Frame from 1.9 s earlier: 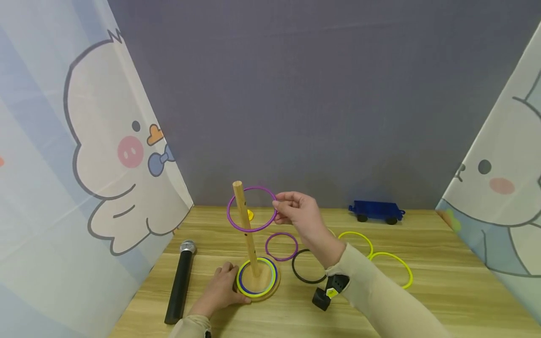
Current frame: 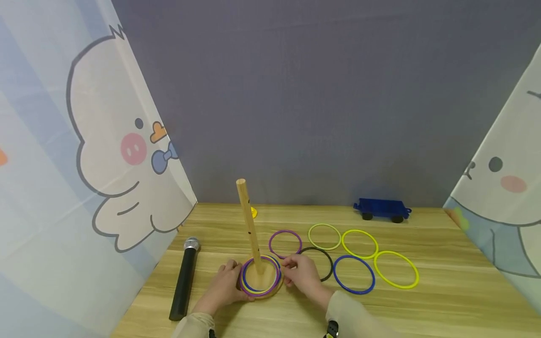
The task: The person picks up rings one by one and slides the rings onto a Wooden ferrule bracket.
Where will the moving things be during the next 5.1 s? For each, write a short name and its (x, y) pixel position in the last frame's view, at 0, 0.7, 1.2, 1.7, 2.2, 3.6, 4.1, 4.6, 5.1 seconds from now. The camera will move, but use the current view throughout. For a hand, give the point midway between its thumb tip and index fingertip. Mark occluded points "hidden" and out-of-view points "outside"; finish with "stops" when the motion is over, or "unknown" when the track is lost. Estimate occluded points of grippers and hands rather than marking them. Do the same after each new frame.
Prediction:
black plastic ring: (314, 264) (314, 264) (314, 267) (314, 270) (310, 264) (281, 231) (265, 217) (253, 204) (253, 204)
right hand: (282, 275) (329, 262) (335, 270) (332, 271) (327, 260) (302, 219) (288, 207) (278, 195) (275, 197)

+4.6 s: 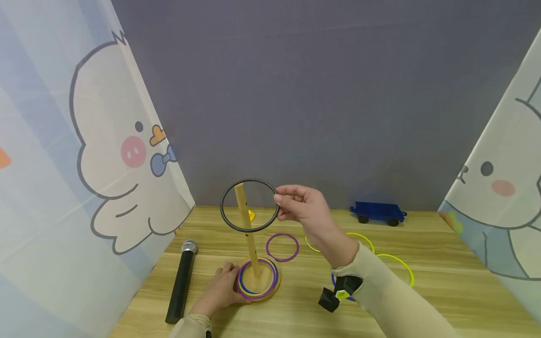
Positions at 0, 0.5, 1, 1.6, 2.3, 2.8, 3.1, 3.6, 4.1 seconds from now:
black plastic ring: (250, 206) (250, 205) (258, 232) (258, 268) (258, 277) stops
purple plastic ring: (282, 247) (282, 247) (282, 247) (282, 247) (282, 247) (284, 248) (291, 253) (294, 260) (297, 266)
right hand: (275, 196) (272, 198) (277, 229) (274, 264) (276, 269) (294, 266) (303, 269) (313, 272) (316, 273)

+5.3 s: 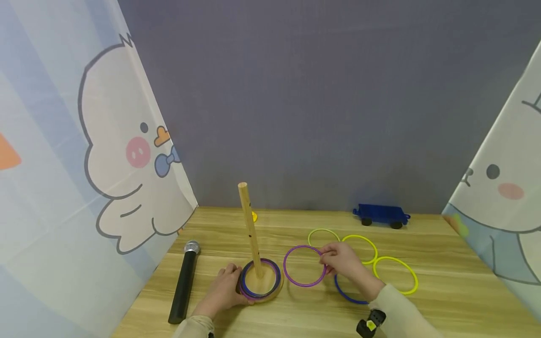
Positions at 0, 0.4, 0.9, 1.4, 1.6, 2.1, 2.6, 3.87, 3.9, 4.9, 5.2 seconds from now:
purple plastic ring: (305, 266) (304, 255) (301, 241) (289, 226) (284, 222) (269, 202) (257, 196) (261, 257) (261, 258) (261, 276) (261, 276)
right hand: (321, 263) (323, 249) (321, 234) (311, 219) (307, 213) (295, 193) (281, 189) (279, 254) (279, 256) (285, 274) (306, 274)

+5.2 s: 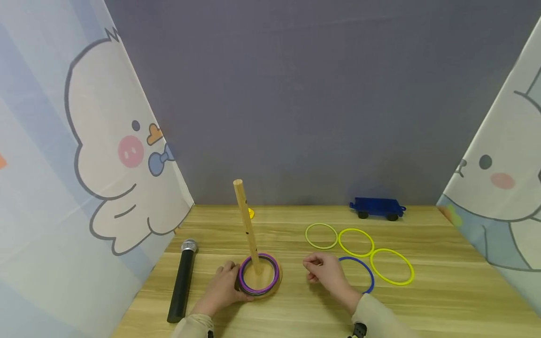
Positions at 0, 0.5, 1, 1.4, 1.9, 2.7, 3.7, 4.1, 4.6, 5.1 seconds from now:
blue plastic ring: (353, 276) (353, 276) (353, 276) (353, 276) (353, 275) (342, 283) (312, 261) (300, 250) (282, 227) (263, 206)
right hand: (304, 269) (346, 272) (368, 280) (371, 282) (374, 280) (362, 286) (331, 263) (320, 250) (303, 223) (286, 199)

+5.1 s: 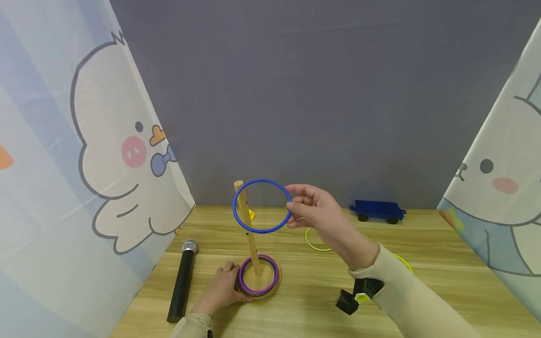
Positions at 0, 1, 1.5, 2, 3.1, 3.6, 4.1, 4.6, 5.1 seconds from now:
blue plastic ring: (263, 207) (254, 228) (259, 259) (257, 272) stops
pale green plastic ring: (321, 238) (321, 238) (321, 238) (321, 238) (320, 247) (319, 273) (322, 279) (319, 281) (317, 273)
right hand: (285, 200) (270, 223) (272, 253) (272, 267) (329, 268) (341, 277) (342, 280) (338, 279) (334, 269)

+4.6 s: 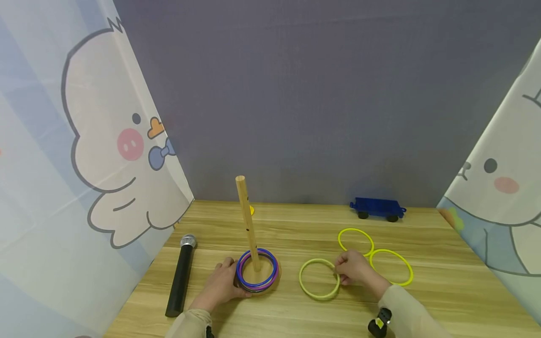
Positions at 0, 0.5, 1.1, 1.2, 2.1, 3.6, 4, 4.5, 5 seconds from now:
pale green plastic ring: (320, 279) (318, 271) (307, 259) (305, 256) (272, 215) (259, 259) (258, 265) stops
right hand: (338, 277) (335, 267) (326, 252) (324, 249) (294, 205) (276, 255) (277, 264) (310, 276) (374, 280)

